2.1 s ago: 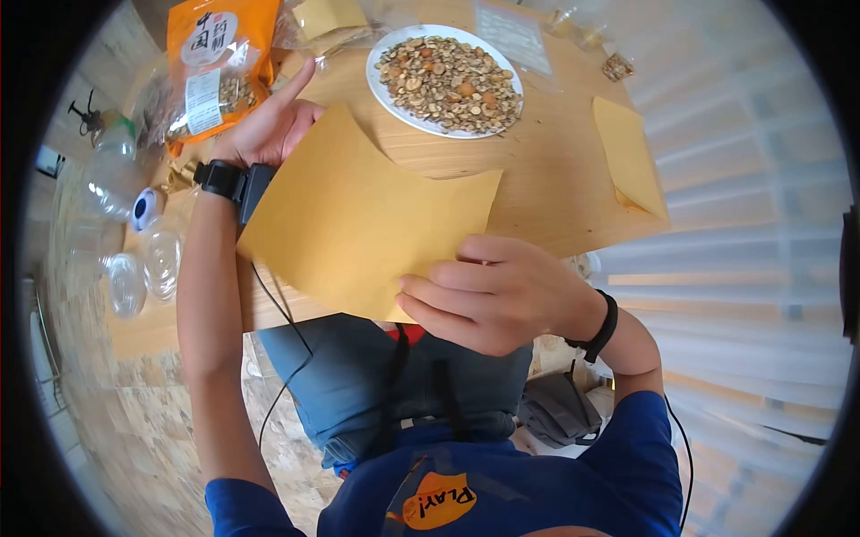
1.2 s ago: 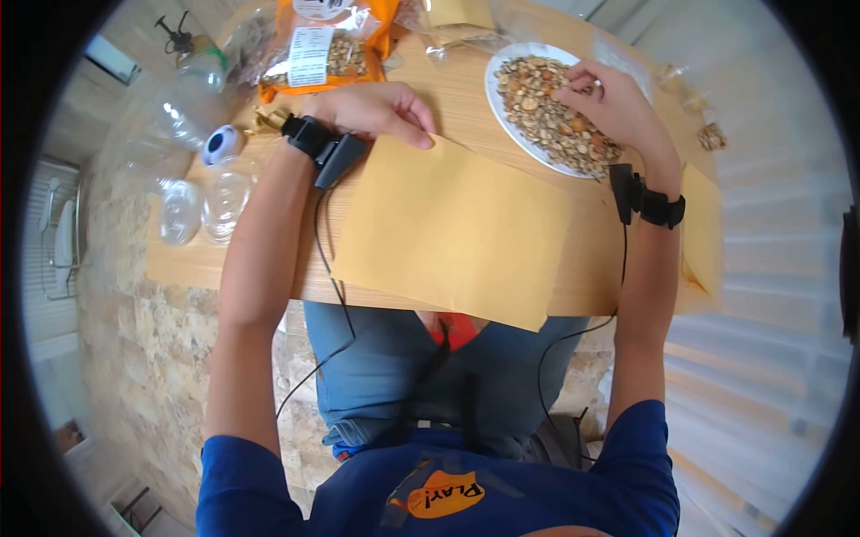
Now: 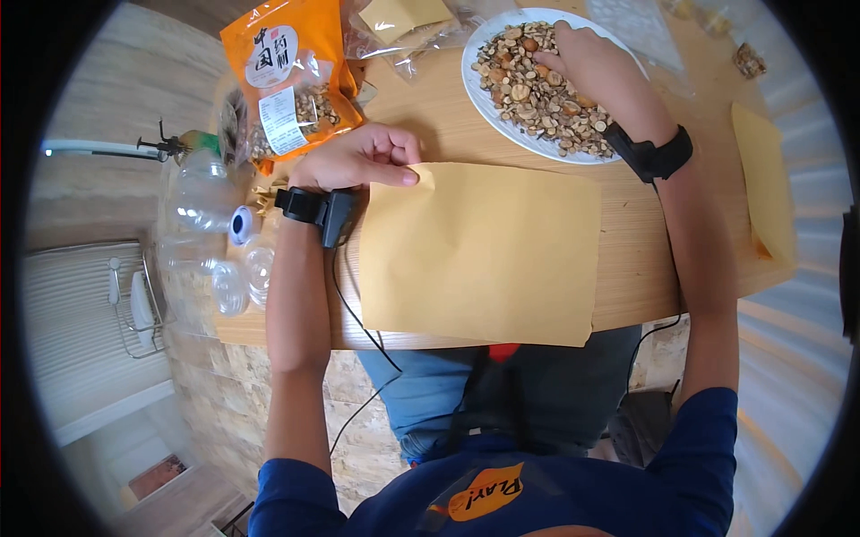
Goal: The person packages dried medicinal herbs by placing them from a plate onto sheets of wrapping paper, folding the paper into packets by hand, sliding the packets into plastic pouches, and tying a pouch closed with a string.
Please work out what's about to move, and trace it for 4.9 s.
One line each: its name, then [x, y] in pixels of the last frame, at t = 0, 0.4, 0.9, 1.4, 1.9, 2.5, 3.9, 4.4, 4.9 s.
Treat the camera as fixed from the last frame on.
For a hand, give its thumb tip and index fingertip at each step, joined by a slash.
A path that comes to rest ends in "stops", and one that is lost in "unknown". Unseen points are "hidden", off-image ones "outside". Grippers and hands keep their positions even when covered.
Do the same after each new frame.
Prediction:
yellow wrapping paper sheet: [481, 252] [481, 253] [482, 250] [470, 267] [459, 268] [469, 264] [458, 274] [469, 269] [476, 260]
right hand: [540, 52]/[573, 45] [562, 56]/[576, 55] [580, 46]/[595, 51] [485, 248]/[505, 235] [480, 249]/[480, 232] [505, 232]/[490, 227] [476, 295]/[446, 257] [477, 264]/[466, 224] [497, 238]/[468, 196]

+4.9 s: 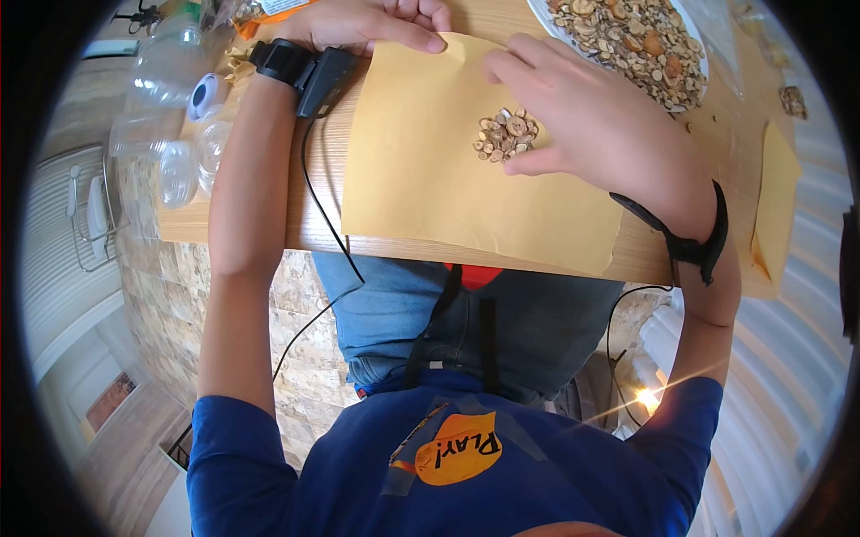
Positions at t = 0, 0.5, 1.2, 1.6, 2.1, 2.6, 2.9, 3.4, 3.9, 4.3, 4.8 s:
yellow wrapping paper sheet: [484, 164] [481, 171] [462, 164] [452, 154] [479, 166] [477, 166] [476, 167] [480, 171] [484, 170] [487, 169] [488, 185]
handful of dried herb slices: [505, 136] [497, 146] [481, 142] [474, 138] [492, 143] [486, 144] [484, 146] [494, 150] [487, 149] [500, 155] [484, 191]
right hand: [524, 142]/[507, 82] [512, 161]/[508, 120] [485, 163]/[484, 114] [474, 157]/[476, 112] [509, 157]/[493, 100] [500, 155]/[478, 108] [508, 164]/[478, 114] [530, 167]/[502, 120] [513, 168]/[505, 137] [542, 135]/[552, 91] [629, 187]/[662, 155]

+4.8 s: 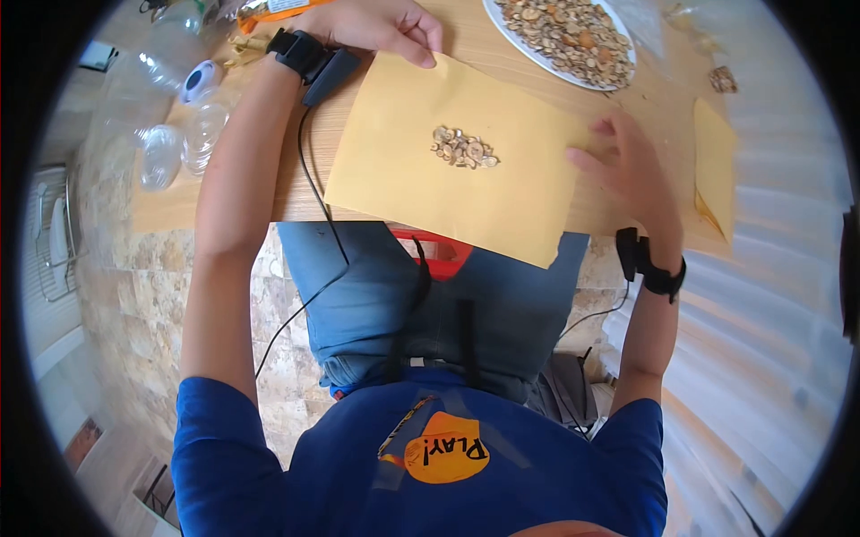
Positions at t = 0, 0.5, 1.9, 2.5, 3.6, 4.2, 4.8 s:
yellow wrapping paper sheet: [460, 158] [469, 162] [483, 165] [481, 169] [488, 199] [490, 173] [477, 155]
handful of dried herb slices: [464, 148] [480, 154] [494, 147] [499, 152] [503, 176] [506, 144] hidden
left hand: [431, 69]/[437, 68] [463, 69]/[465, 67] [447, 111]/[464, 82] [451, 99]/[473, 75] [475, 154]/[511, 115] [466, 105]/[470, 77] [440, 88]/[471, 68]
right hand: [579, 151]/[604, 124] [547, 160]/[567, 127] [531, 148]/[543, 111] [542, 162]/[537, 123] [522, 188]/[546, 126] [572, 164]/[575, 137] [543, 158]/[538, 143]

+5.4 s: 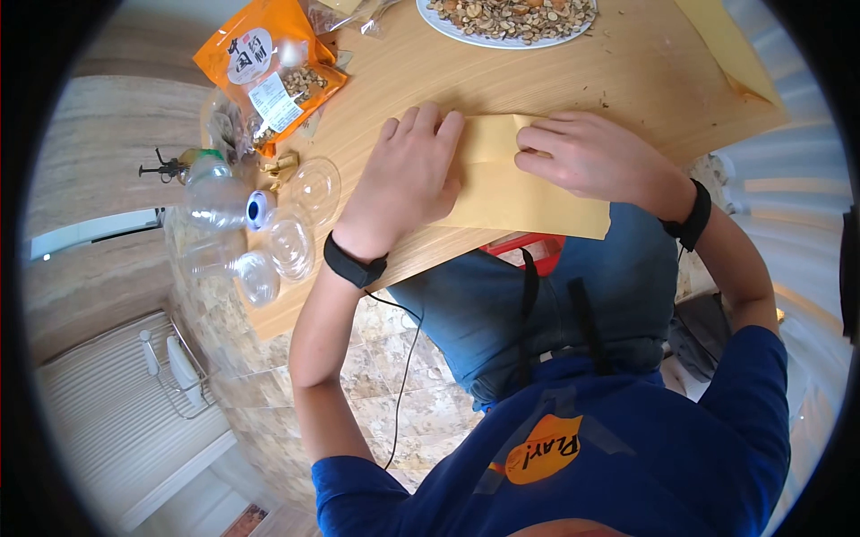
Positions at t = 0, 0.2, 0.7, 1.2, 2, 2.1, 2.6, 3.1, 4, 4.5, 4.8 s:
yellow wrapping paper sheet: [497, 175] [497, 175] [488, 183] [496, 203] [509, 182] [508, 182] [505, 184] [510, 183] [516, 162] [508, 155] [514, 152]
left hand: [455, 163]/[454, 125] [478, 147]/[463, 107] [482, 153]/[489, 104] [503, 187]/[504, 109] [474, 168]/[491, 131] [453, 167]/[478, 143] [484, 223]/[483, 161] [479, 240]/[494, 180] [451, 173]/[438, 158] [432, 158]/[420, 132] [450, 194]/[487, 133]
right hand: [552, 167]/[540, 159] [548, 171]/[538, 164] [536, 187]/[526, 180] [525, 191]/[515, 176] [555, 161]/[558, 140] [558, 162]/[560, 145] [557, 219]/[532, 182] [562, 224]/[546, 179] [585, 161]/[597, 160] [578, 151]/[590, 136] [579, 145]/[570, 115]

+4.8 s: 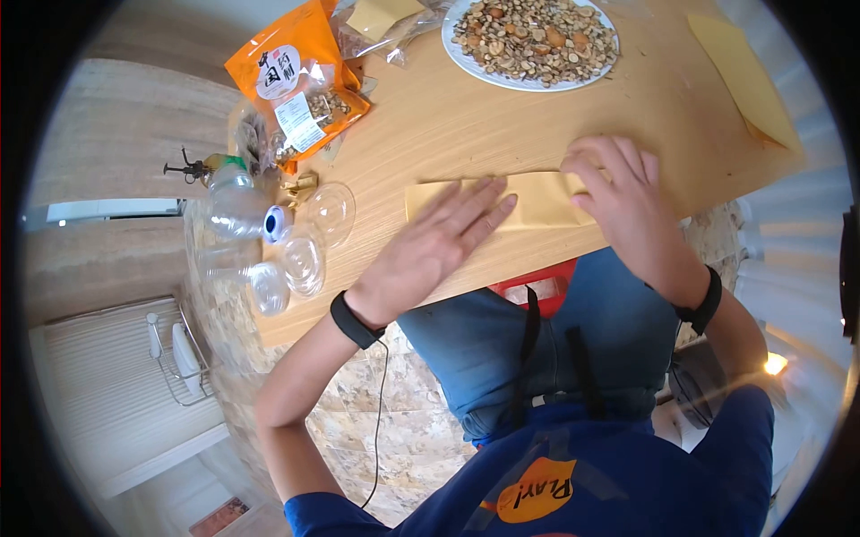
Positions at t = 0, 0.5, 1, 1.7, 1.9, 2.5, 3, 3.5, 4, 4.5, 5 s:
yellow wrapping paper sheet: [521, 201] [520, 192] [534, 198] [528, 192] [525, 189] [499, 199] [493, 196] [497, 207] [493, 190] [492, 181] [482, 182]
left hand: [457, 236]/[497, 180] [505, 279]/[505, 193] [501, 264]/[507, 189] [460, 210]/[441, 190] [454, 189]/[439, 179] [462, 178]/[439, 158] [469, 161]/[461, 153] [480, 157]/[478, 150] [467, 151]/[454, 150] [483, 153]/[466, 161] [464, 168]/[464, 148]
right hand: [587, 198]/[580, 167] [529, 268]/[509, 192] [611, 278]/[604, 182] [612, 273]/[607, 185] [606, 271]/[607, 194] [548, 253]/[531, 221] [538, 253]/[513, 209] [530, 254]/[501, 199] [525, 251]/[503, 209] [521, 251]/[501, 207] [517, 254]/[499, 203]

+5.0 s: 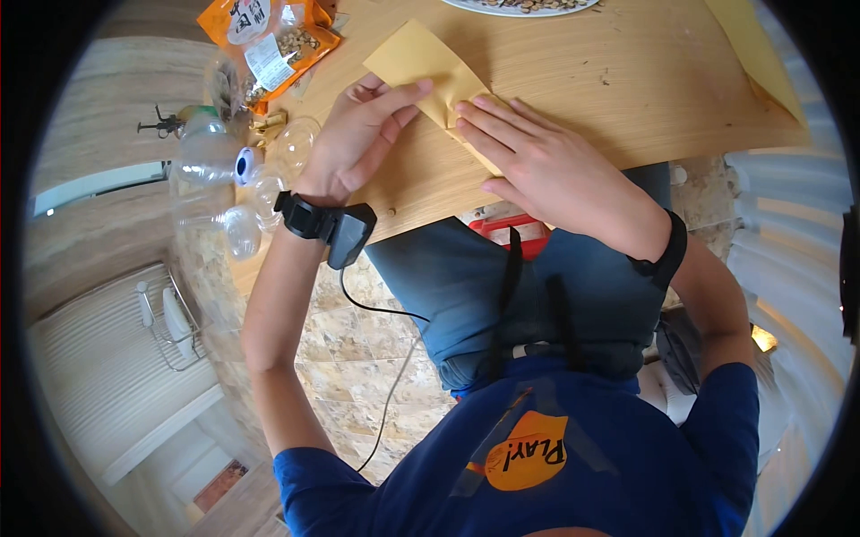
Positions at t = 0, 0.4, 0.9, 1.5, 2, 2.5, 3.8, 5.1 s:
yellow wrapping paper sheet: [450, 102] [457, 111] [459, 110] [465, 121] [466, 122] [466, 128] [475, 158] [492, 171]
left hand: [429, 88]/[432, 68] [457, 99]/[453, 91] [455, 113]/[449, 91] [473, 93]/[463, 78] [485, 89]/[472, 84] [475, 75]/[469, 72] [460, 132]/[495, 83] [496, 153]/[513, 100]
right hand: [490, 180]/[469, 124] [486, 189]/[468, 123] [486, 188]/[471, 122] [500, 193]/[485, 138] [499, 198]/[484, 138] [500, 198]/[490, 136] [495, 183]/[503, 163] [539, 204]/[528, 188]

